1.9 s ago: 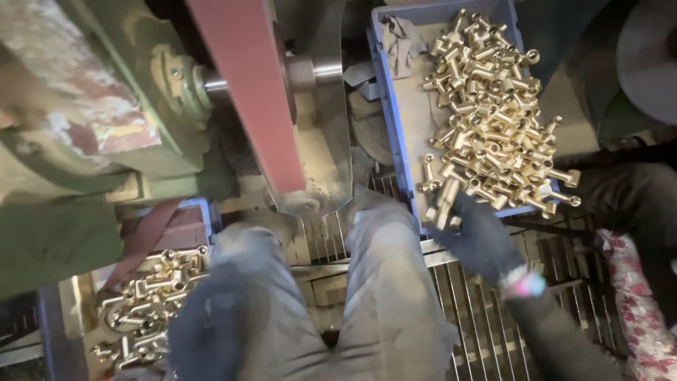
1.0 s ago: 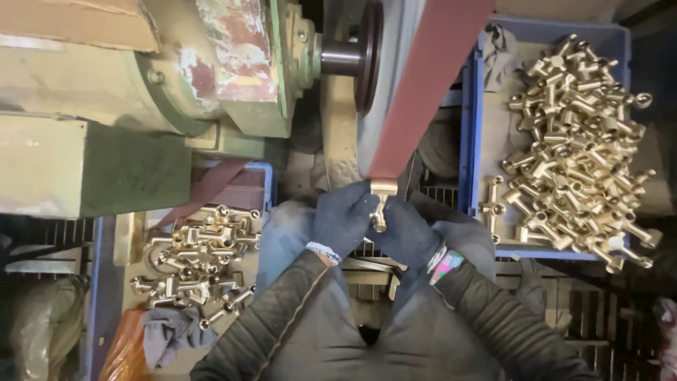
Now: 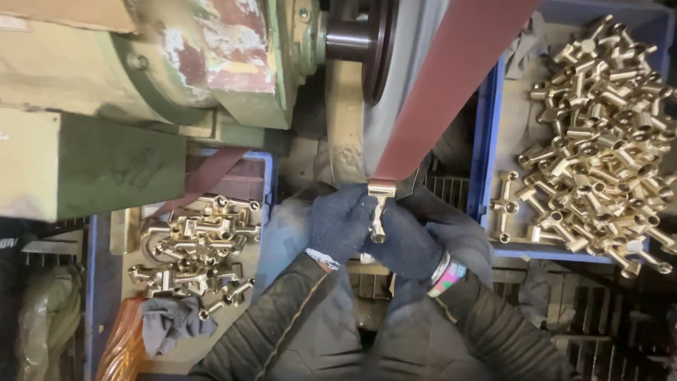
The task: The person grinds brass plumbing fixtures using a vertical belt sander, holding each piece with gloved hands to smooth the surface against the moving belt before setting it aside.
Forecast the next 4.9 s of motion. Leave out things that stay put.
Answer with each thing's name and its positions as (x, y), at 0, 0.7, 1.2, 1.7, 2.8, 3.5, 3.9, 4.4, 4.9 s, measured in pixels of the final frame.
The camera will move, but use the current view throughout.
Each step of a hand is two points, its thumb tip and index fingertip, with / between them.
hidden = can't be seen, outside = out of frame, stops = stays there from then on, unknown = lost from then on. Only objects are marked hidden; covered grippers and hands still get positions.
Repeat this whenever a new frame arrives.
brass plumbing fixture: (379, 215) (388, 255) (416, 196) (398, 233) (382, 221) (374, 221) (404, 247) (411, 187) (377, 292)
left hand: (370, 196)/(373, 188) (382, 251)/(390, 233) (392, 198)/(400, 190) (388, 234)/(385, 224) (367, 211)/(370, 200) (364, 189)/(373, 188) (391, 244)/(394, 233) (378, 185)/(393, 179) (344, 301)/(342, 265)
right hand: (358, 241)/(354, 210) (364, 288)/(369, 244) (419, 204)/(419, 177) (410, 252)/(411, 208) (364, 254)/(359, 219) (364, 236)/(357, 208) (419, 268)/(425, 231) (418, 197)/(413, 171) (366, 317)/(367, 276)

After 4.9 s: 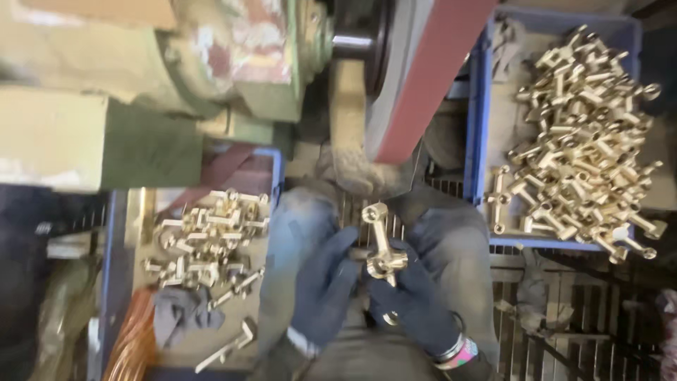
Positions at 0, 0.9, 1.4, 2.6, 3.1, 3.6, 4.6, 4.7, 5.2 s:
brass plumbing fixture: (384, 260) (380, 206) (383, 201) (401, 210) (408, 180) (385, 209) (373, 208) (374, 204) (386, 238)
left hand: (355, 265)/(353, 236) (371, 184)/(375, 188) (374, 192)/(380, 188) (392, 208)/(396, 203) (391, 184)/(401, 183) (376, 189)/(384, 182) (363, 182)/(370, 187) (361, 183)/(369, 188) (380, 233)/(387, 216)
right hand: (374, 282)/(374, 248) (366, 211)/(359, 190) (364, 225)/(361, 203) (406, 230)/(411, 190) (410, 186)/(402, 157) (366, 235)/(364, 207) (364, 223)/(357, 194) (365, 207)/(358, 197) (367, 265)/(382, 223)

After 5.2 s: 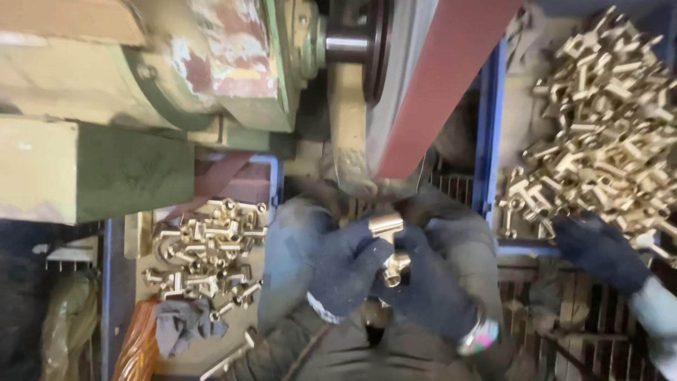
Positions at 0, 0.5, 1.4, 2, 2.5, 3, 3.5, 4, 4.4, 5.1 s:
brass plumbing fixture: (391, 254) (413, 188) hidden hidden hidden hidden hidden hidden hidden hidden
brass plumbing fixture: hidden hidden hidden hidden (675, 294) (403, 318) (391, 211) (387, 211) (383, 206) (397, 245)
left hand: (384, 250)/(392, 229) (391, 185)/(394, 185) (472, 136)/(471, 110) (446, 138)/(445, 109) (394, 290)/(390, 254) (404, 324)/(406, 294) (382, 200)/(384, 197) (375, 190)/(382, 193) (375, 194)/(379, 184) (387, 243)/(389, 222)
right hand: (370, 284)/(387, 237) (421, 199)/(421, 173) (578, 175)/(598, 156) (592, 183)/(627, 166) outside (389, 338)/(390, 294) (374, 240)/(368, 210) (379, 216)/(370, 205) (363, 233)/(362, 215) (375, 270)/(374, 235)

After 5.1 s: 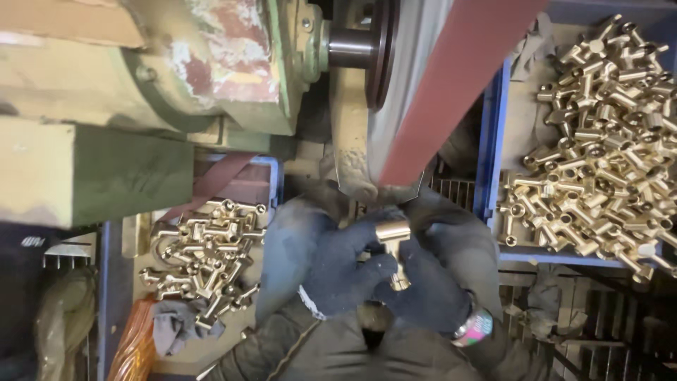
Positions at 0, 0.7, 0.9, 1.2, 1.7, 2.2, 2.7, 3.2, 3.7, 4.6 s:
brass plumbing fixture: (396, 255) (417, 194) (408, 211) (399, 263) (380, 222) (379, 223) (380, 221) (395, 266) (414, 197) (393, 274)
left hand: (385, 253)/(387, 231) (392, 194)/(396, 184) (394, 215)/(398, 208) (392, 260)/(395, 237) (372, 197)/(377, 199) (367, 210)/(373, 195) (367, 201)/(369, 203) (393, 262)/(396, 248) (375, 193)/(401, 186) (379, 275)/(387, 259)
right hand: (373, 279)/(372, 245) (419, 196)/(411, 175) (419, 222)/(413, 187) (383, 275)/(379, 248) (370, 222)/(362, 207) (361, 254)/(359, 230) (368, 211)/(364, 208) (397, 284)/(413, 244) (415, 198)/(407, 169) (371, 310)/(362, 290)

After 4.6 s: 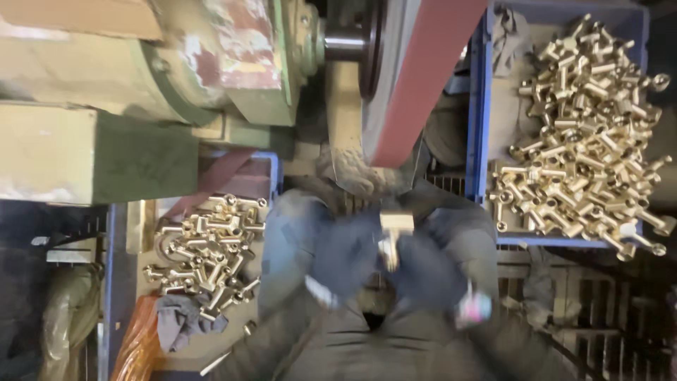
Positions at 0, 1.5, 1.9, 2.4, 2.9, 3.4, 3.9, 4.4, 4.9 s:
brass plumbing fixture: (394, 241) (375, 202) (392, 228) (410, 186) (405, 202) (380, 208) (379, 203) (372, 211) (379, 225)
left hand: (381, 242)/(387, 227) (362, 179)/(370, 185) (381, 224)/(384, 207) (393, 187)/(399, 179) (391, 208)/(398, 200) (372, 188)/(376, 179) (370, 185)/(376, 188) (365, 181)/(372, 184) (367, 213)/(374, 200)
right hand: (374, 277)/(365, 259) (364, 202)/(358, 200) (373, 260)/(371, 226) (419, 193)/(416, 167) (415, 222)/(409, 186) (357, 227)/(357, 193) (366, 210)/(360, 199) (359, 226)/(352, 198) (368, 244)/(367, 214)

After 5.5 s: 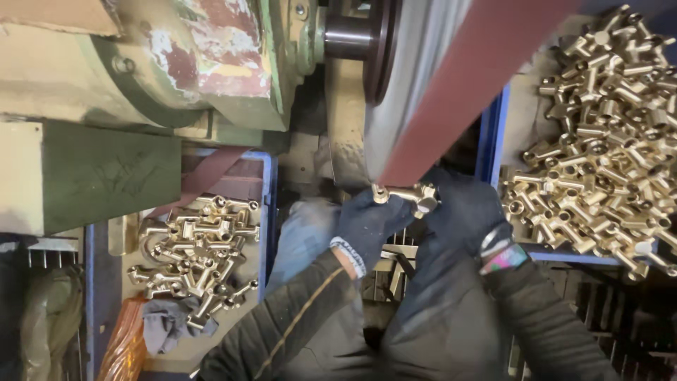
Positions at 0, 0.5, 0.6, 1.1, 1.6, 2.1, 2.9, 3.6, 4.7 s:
brass plumbing fixture: (416, 197) (394, 252) (321, 291) hidden hidden hidden hidden hidden hidden
brass plumbing fixture: hidden hidden hidden hidden (639, 288) (406, 313) (382, 216) (377, 221) (416, 191)
left hand: (394, 201)/(401, 197) (375, 259)/(377, 239) (324, 296)/(306, 252) (240, 260)/(231, 239) (415, 318)/(419, 282) (391, 308)/(407, 288) (369, 194)/(375, 194) (367, 190)/(374, 193) (396, 190)/(404, 184)
right hand: (424, 206)/(421, 180) (425, 277)/(419, 238) (431, 307)/(434, 273) (517, 179)/(520, 156) (657, 321)/outside (380, 342)/(377, 312) (368, 215)/(359, 212) (359, 233)/(351, 215) (422, 197)/(419, 177)

